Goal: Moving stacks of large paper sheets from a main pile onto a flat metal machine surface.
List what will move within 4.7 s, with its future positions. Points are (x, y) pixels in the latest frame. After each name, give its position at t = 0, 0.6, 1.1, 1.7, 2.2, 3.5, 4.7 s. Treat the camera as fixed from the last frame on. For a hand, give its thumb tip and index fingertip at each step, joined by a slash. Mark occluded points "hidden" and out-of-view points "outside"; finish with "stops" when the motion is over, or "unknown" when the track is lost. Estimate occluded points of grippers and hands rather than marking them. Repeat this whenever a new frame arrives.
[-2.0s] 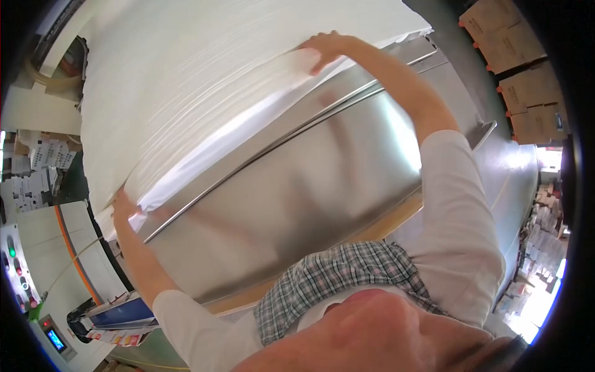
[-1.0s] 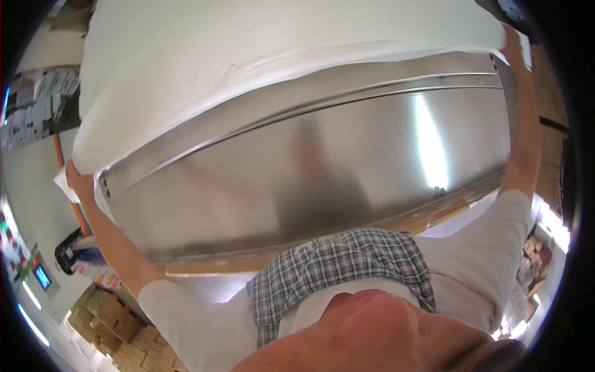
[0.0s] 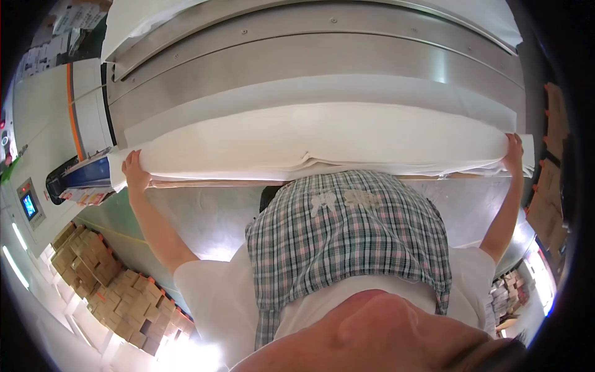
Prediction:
long stack of white paper sheets: (330, 135) (309, 98) (291, 64) (303, 57) (335, 47) (388, 62) (469, 57)
left hand: (145, 168)/(138, 149) (138, 122)/(145, 114) (286, 103)/(289, 88) (143, 109)/(133, 100) (221, 35)/(212, 42) (187, 93)/(180, 97) unknown
right hand: (505, 148)/(508, 132) (513, 121)/(504, 106) (336, 59)/(320, 41) (379, 67)/(374, 59) (385, 56)/(385, 44) (519, 75)/(523, 68) (526, 75)/(526, 80)

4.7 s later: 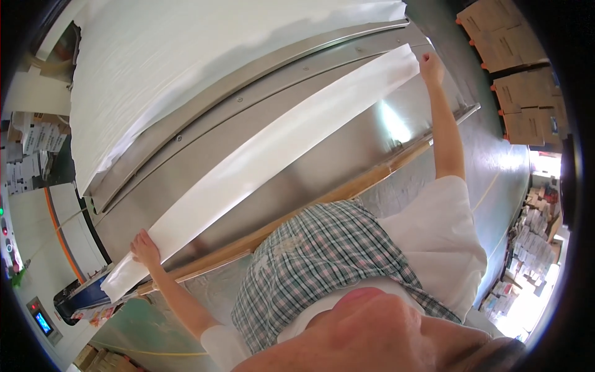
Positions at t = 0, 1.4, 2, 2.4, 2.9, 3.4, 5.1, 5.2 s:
long stack of white paper sheets: (265, 153) (174, 238) (123, 275) (97, 291) (97, 291) (97, 291) hidden hidden
long stack of white paper sheets: hidden hidden hidden hidden (161, 97) (163, 96) (222, 71) (222, 73)
right hand: (420, 53)/(424, 58) (269, 178)/(259, 167) (185, 218)/(184, 211) (204, 140)/(211, 136) (205, 104)/(216, 112) (208, 112)/(218, 119) (331, 24)/(304, 3) (347, 20)/outside

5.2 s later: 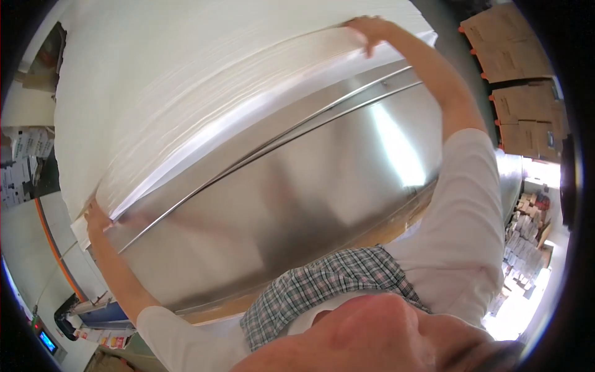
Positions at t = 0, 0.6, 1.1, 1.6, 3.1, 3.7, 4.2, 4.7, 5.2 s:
long stack of white paper sheets: (223, 104) (241, 106) (245, 108) (293, 221) (279, 223) (303, 225) (307, 185) (294, 163) (290, 160)
left hand: (111, 226)/(92, 194) (99, 224)/(83, 211) (79, 266)/(60, 260) (151, 310)/(138, 300) (186, 284)/(179, 261) (238, 265)/(232, 232) (222, 238)/(222, 219) (264, 254)/(253, 238) (132, 266)/(122, 260)
right hand: (370, 57)/(340, 27) (410, 31)/(404, 15) (466, 52)/(467, 35) (455, 136)/(456, 121) (287, 161)/(285, 157) (156, 289)/(167, 283) (253, 228)/(254, 217) (309, 219)/(303, 220) (246, 235)/(229, 240)

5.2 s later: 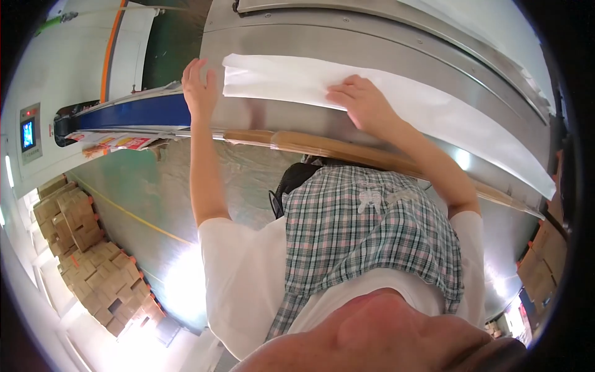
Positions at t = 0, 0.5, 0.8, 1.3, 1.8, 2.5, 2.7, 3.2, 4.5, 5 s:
long stack of white paper sheets: (395, 97) (400, 101) (419, 109) (381, 99) (436, 107) (424, 104) (431, 108) (427, 100) (272, 113) (215, 107)
left hand: (213, 68)/(207, 59) (249, 75)/(239, 75) (321, 56)/(310, 58) (186, 95)/(183, 98) (255, 70)/(244, 69) (250, 75)/(238, 75) (252, 75)/(241, 75) (252, 73)/(242, 74) (287, 105)/(274, 95) (299, 110)/(277, 96)
right hand: (348, 103)/(335, 94) (363, 108)/(346, 96) (413, 118)/(408, 103) (465, 122)/(466, 109) (528, 153)/(530, 148) (523, 143)/(520, 140) (527, 153)/(527, 152) (530, 143)/(528, 140) (438, 128)/(428, 110) (332, 95)/(319, 74)

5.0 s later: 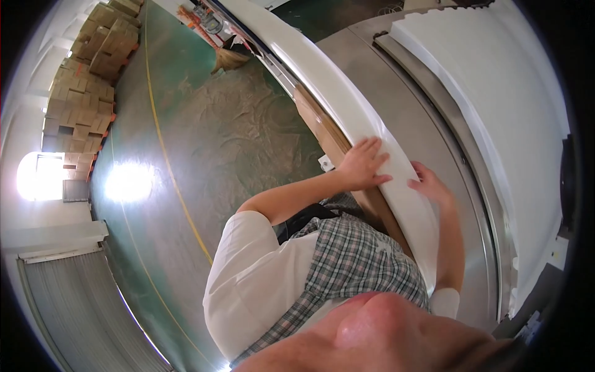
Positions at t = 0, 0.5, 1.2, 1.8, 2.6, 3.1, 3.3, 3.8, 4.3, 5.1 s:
long stack of white paper sheets: (358, 116) (312, 65) (337, 81) (329, 71) (307, 57) outside stops
long stack of white paper sheets: hidden hidden hidden hidden hidden hidden hidden (471, 115) (468, 124) (475, 148)
left hand: (387, 176)/(385, 153) (324, 51)/(317, 41) (270, 18)/(261, 17) (344, 73)/(340, 69) (342, 84)/(339, 81) (395, 38)/(394, 39) (398, 22)/(397, 24) (399, 20)/(402, 25) (426, 47)/(419, 43) (433, 92)/(449, 75)
right hand: (409, 188)/(412, 166) (409, 208)/(410, 192) (443, 295)/(440, 279) (413, 195)/(412, 188) (392, 164)/(386, 157) (451, 185)/(451, 189) (451, 184)/(451, 189) (450, 186)/(449, 191) (450, 185)/(448, 191) (469, 102)/(470, 106)

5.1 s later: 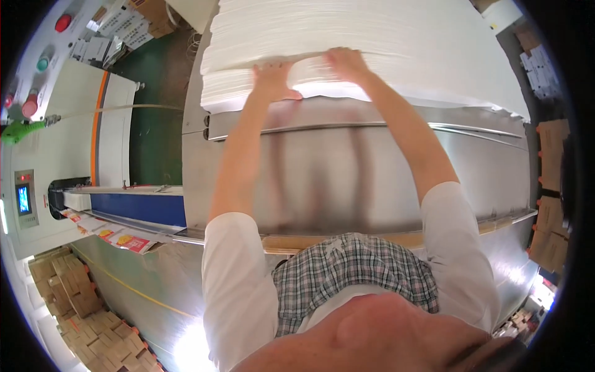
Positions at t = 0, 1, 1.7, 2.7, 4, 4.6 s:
long stack of white paper sheets: (372, 79) (413, 90) (425, 85) (408, 213) (407, 139) (416, 136)
left hand: (296, 96)/(289, 62) (240, 111)/(237, 76) (217, 93)/(212, 68) (240, 224)/(231, 206) (437, 178)/(439, 165) (286, 141)/(270, 130)
right hand: (329, 60)/(333, 60) (509, 122)/(502, 98) (516, 112)/(520, 98) (514, 205)/(518, 191) (453, 148)/(453, 141) (473, 154)/(473, 152)

